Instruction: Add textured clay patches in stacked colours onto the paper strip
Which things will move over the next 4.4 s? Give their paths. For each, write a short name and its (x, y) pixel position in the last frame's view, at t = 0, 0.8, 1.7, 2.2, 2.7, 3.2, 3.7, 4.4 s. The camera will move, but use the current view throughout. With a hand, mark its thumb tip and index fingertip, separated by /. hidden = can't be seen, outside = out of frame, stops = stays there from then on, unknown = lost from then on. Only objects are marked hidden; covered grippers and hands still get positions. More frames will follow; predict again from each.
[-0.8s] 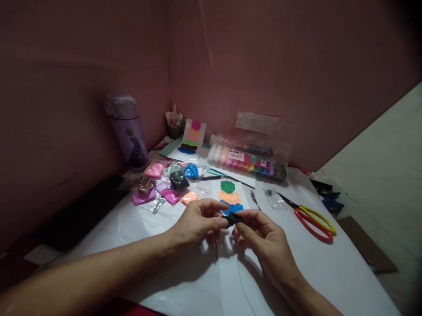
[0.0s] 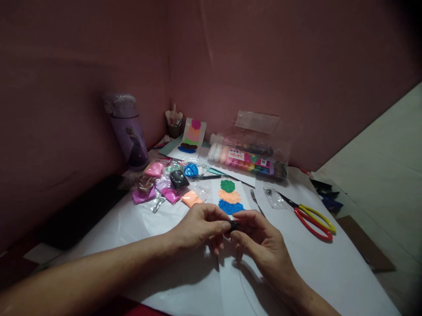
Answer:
small lump of black clay: (234, 225) (233, 214) (234, 221) (234, 217) (232, 225) (234, 222) (232, 222) (234, 226)
left hand: (238, 224)/(232, 224) (227, 211)/(224, 214) (233, 221)/(224, 223) (233, 220)/(232, 214) (235, 227)/(233, 226) (231, 222)/(226, 222) (235, 225)/(234, 220) (237, 224)/(229, 225)
right hand: (233, 231)/(234, 221) (243, 214)/(245, 214) (238, 224)/(242, 223) (236, 223)/(238, 217) (232, 228)/(234, 228) (238, 219)/(243, 224) (235, 223)/(233, 220) (232, 231)/(234, 230)

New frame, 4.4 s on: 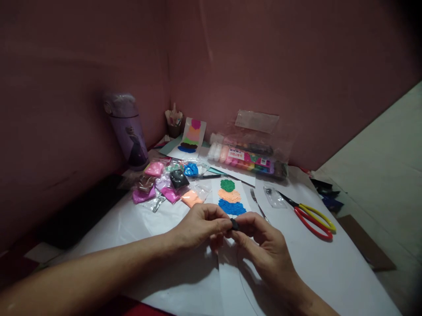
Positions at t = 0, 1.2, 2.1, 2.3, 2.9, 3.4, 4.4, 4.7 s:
small lump of black clay: (234, 225) (232, 225) (233, 226) (235, 215) (232, 219) (234, 220) (232, 222) (234, 224)
left hand: (237, 223)/(228, 224) (235, 221)/(230, 221) (234, 229)/(228, 223) (228, 215)/(223, 213) (231, 220)/(228, 211) (234, 223)/(229, 221) (235, 225)/(235, 222) (235, 225)/(230, 225)
right hand: (232, 230)/(233, 229) (235, 230)/(233, 224) (235, 223)/(239, 228) (245, 212)/(248, 217) (238, 223)/(237, 222) (241, 219)/(240, 218) (234, 226)/(233, 222) (233, 229)/(234, 223)

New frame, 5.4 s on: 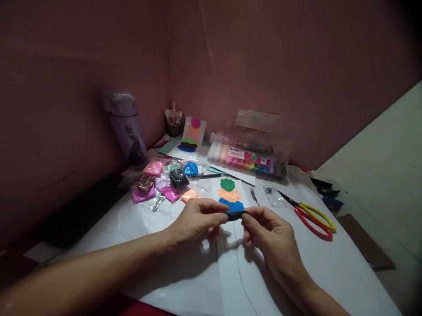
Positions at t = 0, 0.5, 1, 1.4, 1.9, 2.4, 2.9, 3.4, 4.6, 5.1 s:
small lump of black clay: (235, 216) (231, 222) (231, 225) (230, 221) (232, 230) (228, 223) (231, 226) (230, 234) stops
left hand: (231, 218)/(230, 213) (234, 223)/(232, 220) (235, 219)/(229, 227) (234, 223)/(228, 222) (235, 226)/(235, 225) (235, 219)/(229, 217) (235, 224)/(232, 219) (240, 231)/(233, 228) (239, 237)/(231, 228) (234, 230)/(234, 231)
right hand: (241, 214)/(243, 215) (237, 226)/(233, 223) (235, 227)/(235, 227) (234, 228)/(231, 219) (241, 234)/(231, 232) (235, 231)/(232, 224) (237, 227)/(233, 227) (236, 235)/(231, 229) (237, 233)/(230, 231) (232, 237)/(231, 234)

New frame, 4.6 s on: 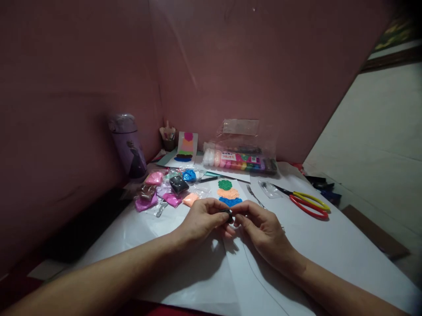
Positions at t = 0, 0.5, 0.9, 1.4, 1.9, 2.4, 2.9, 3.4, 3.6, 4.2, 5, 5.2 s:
small lump of black clay: (230, 217) (229, 216) (234, 216) (230, 213) (230, 219) (232, 214) (227, 215) (227, 216) (227, 216) (226, 214) (222, 210) (226, 216)
left hand: (237, 215)/(231, 212) (233, 209)/(234, 215) (241, 221)/(237, 217) (238, 218)/(231, 208) (239, 218)/(232, 218) (233, 214)/(233, 213) (230, 206)/(229, 214) (230, 210)/(228, 210) (230, 211)/(227, 209) (230, 209)/(229, 206) (233, 216)/(231, 206) (232, 210)/(232, 212)
right hand: (237, 216)/(231, 215) (233, 221)/(232, 218) (236, 214)/(235, 217) (235, 212)/(234, 216) (232, 224)/(231, 227) (234, 217)/(232, 221) (234, 218)/(230, 222) (235, 219)/(228, 218) (235, 219)/(229, 217) (240, 215)/(232, 210) (237, 215)/(231, 216) (238, 216)/(233, 218)

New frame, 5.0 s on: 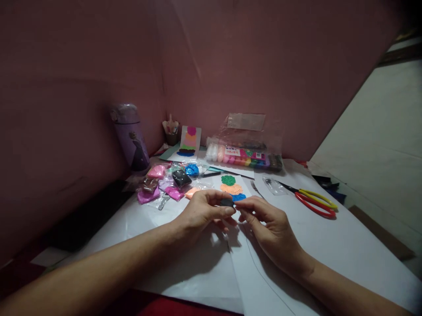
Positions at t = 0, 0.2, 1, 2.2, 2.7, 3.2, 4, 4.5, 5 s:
small lump of black clay: (227, 204) (231, 210) (236, 208) (236, 206) (239, 212) (235, 209) (233, 210) (235, 212) (237, 210)
left hand: (238, 210)/(236, 201) (237, 204)/(237, 206) (239, 208)/(234, 203) (237, 204)/(237, 206) (242, 211)/(237, 211) (235, 203)/(236, 204) (236, 200)/(235, 205) (237, 206)/(232, 209) (240, 206)/(236, 209)
right hand: (242, 209)/(236, 210) (243, 211)/(237, 213) (240, 211)/(237, 211) (242, 212)/(237, 207) (240, 218)/(235, 213) (241, 213)/(240, 208) (242, 213)/(238, 210) (238, 217)/(232, 209) (239, 216)/(235, 206)

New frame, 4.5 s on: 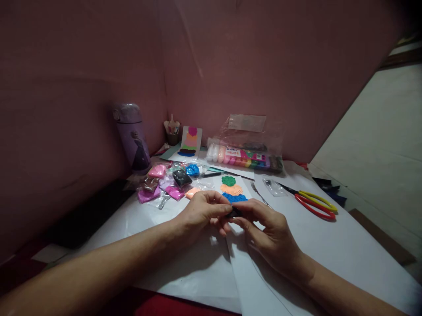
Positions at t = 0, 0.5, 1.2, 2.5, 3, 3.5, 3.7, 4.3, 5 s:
small lump of black clay: (235, 212) (237, 210) (233, 196) (234, 203) (237, 210) stops
left hand: (237, 206)/(232, 209) (239, 206)/(236, 209) (223, 194)/(219, 191) (229, 198)/(227, 200) (237, 208)/(237, 212) (238, 210)/(237, 212) (238, 212)/(234, 212) (239, 212)/(237, 203) (242, 213)/(239, 207)
right hand: (237, 217)/(232, 209) (239, 216)/(234, 207) (248, 197)/(250, 197) (242, 203)/(243, 202) (237, 215)/(230, 206) (238, 215)/(235, 212) (241, 210)/(242, 213) (241, 209)/(239, 209) (242, 211)/(240, 209)

